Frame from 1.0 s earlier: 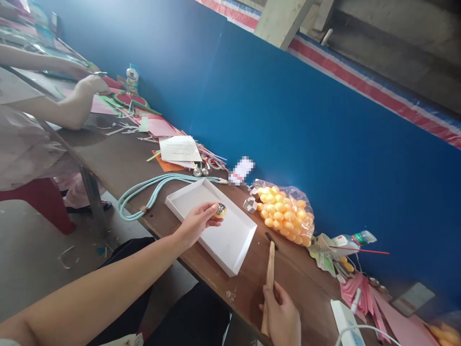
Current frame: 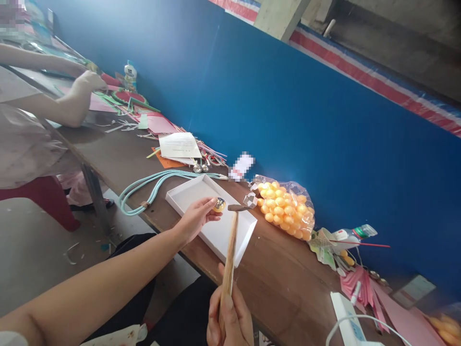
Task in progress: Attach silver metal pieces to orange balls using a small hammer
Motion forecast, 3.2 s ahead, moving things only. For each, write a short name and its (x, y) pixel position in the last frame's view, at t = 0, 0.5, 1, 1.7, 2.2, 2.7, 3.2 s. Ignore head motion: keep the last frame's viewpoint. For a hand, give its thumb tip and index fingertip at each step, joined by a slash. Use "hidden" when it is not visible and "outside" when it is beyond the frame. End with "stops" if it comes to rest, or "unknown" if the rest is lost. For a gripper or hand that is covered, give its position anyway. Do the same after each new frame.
right hand: (228, 294)/(223, 268) (224, 286)/(218, 265) (225, 286)/(218, 264) (227, 287)/(220, 266) (225, 285)/(218, 265) stops

